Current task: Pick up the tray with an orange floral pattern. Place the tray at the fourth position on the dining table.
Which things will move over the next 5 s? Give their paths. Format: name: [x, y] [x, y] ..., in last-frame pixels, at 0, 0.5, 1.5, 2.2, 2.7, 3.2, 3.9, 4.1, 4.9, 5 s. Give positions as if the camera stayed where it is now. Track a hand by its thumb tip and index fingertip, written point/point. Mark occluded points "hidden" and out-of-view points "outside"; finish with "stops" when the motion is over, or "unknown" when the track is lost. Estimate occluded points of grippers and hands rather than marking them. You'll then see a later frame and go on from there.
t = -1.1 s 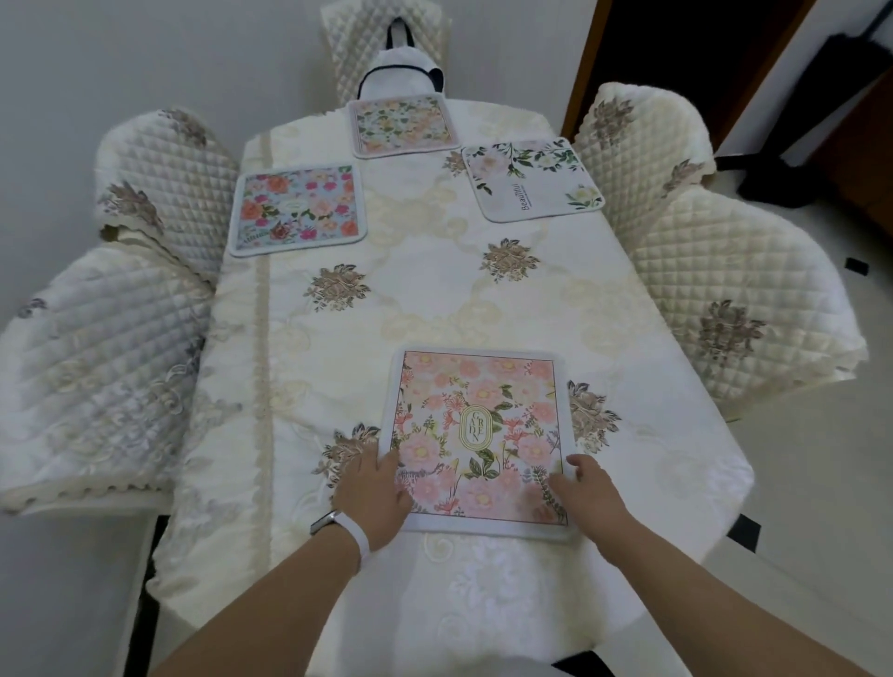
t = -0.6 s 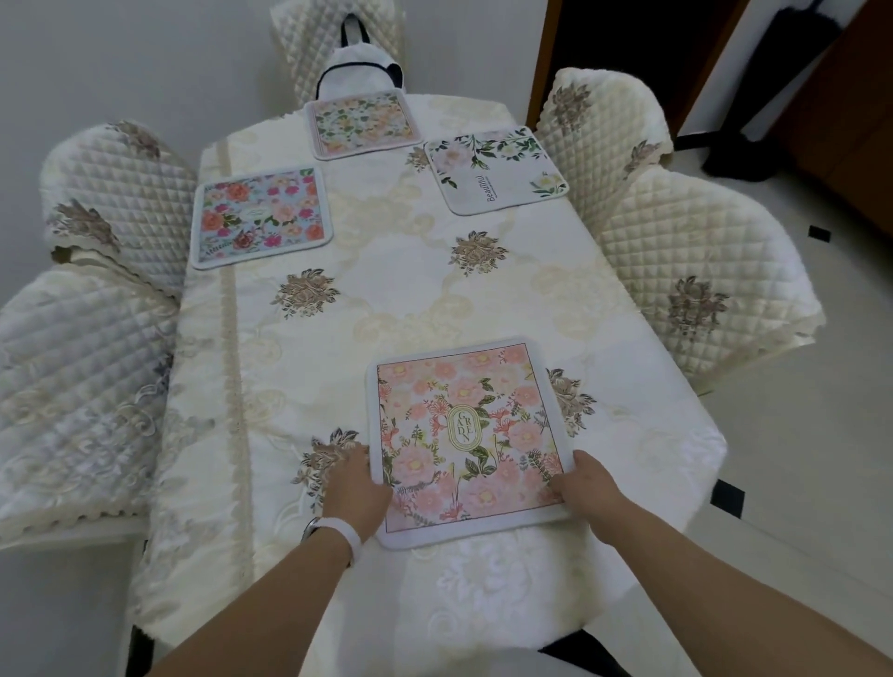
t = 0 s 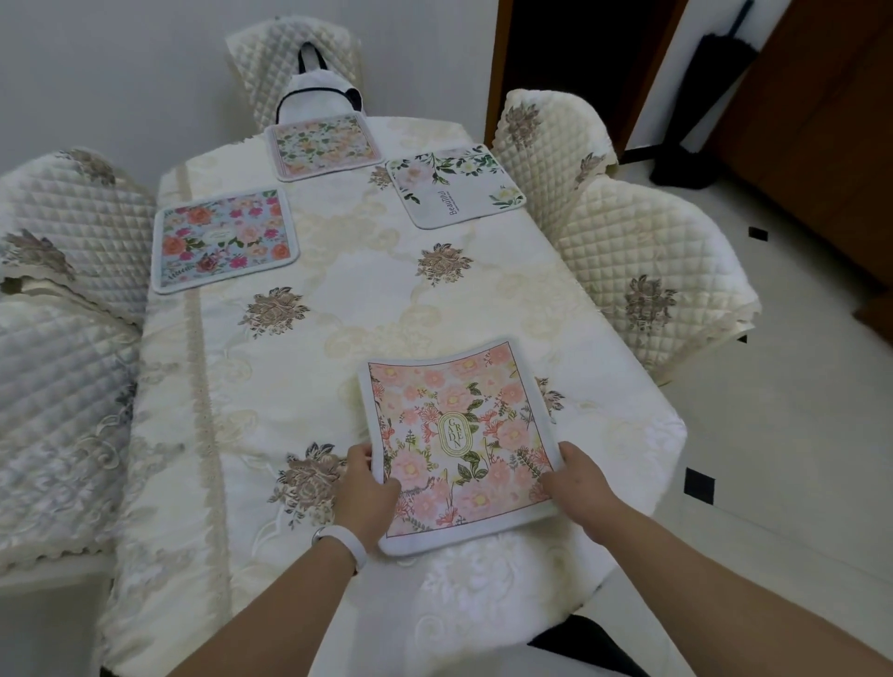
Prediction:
orange-pink floral square tray: [458, 441] [601, 396] outside [886, 165] [785, 130] [766, 87] [706, 140] [669, 158] [599, 254] [588, 262]
left hand: [392, 482]/[383, 451] [522, 429]/[509, 394] [890, 319]/[872, 269] [797, 198]/[799, 160] [728, 170]/[723, 137] [742, 126]/[740, 94] [724, 197]/[712, 184] [685, 220]/[668, 215] [638, 299]/[626, 297] [628, 302]/[612, 311]
right hand: [549, 478]/[544, 468] [691, 450]/[695, 424] outside outside [854, 163]/[867, 135] [801, 112]/[807, 88] [718, 132]/[720, 108] [689, 138]/[685, 120] [599, 219]/[581, 210] [585, 225]/[567, 217]

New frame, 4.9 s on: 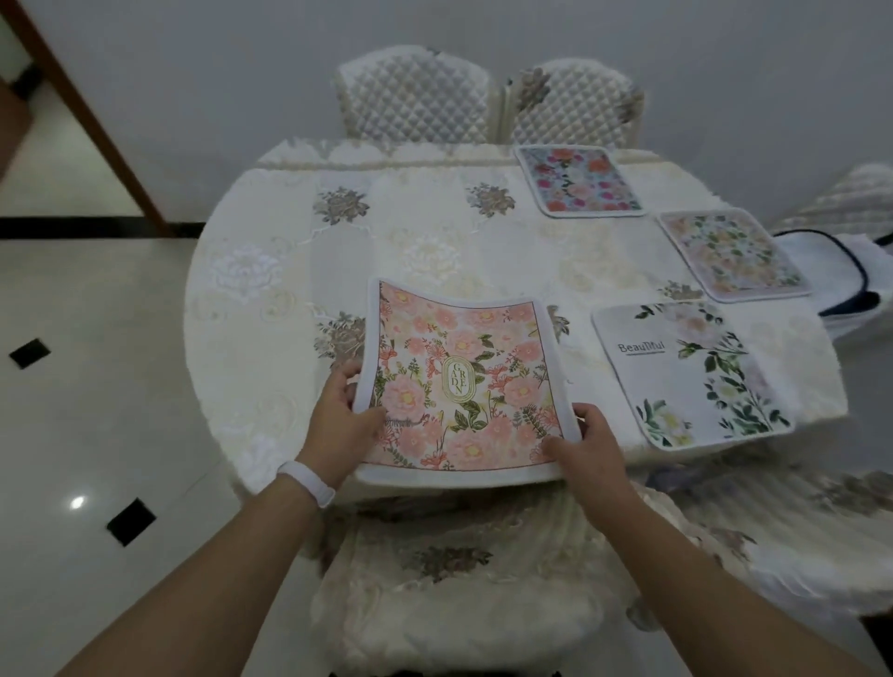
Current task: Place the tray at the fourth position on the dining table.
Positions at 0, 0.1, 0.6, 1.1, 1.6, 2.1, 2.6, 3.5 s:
left hand: [385, 410]/[374, 366] [393, 412]/[376, 371] [395, 411]/[381, 385] [402, 449]/[379, 410] [408, 479]/[381, 422] [405, 489]/[379, 426] [402, 498]/[381, 436] [404, 503]/[381, 447]
right hand: [546, 440]/[559, 412] [547, 432]/[557, 405] [538, 423]/[547, 406] [542, 449]/[548, 411] [536, 459]/[540, 411] [544, 465]/[544, 416] [549, 469]/[544, 420] [544, 472]/[539, 425]

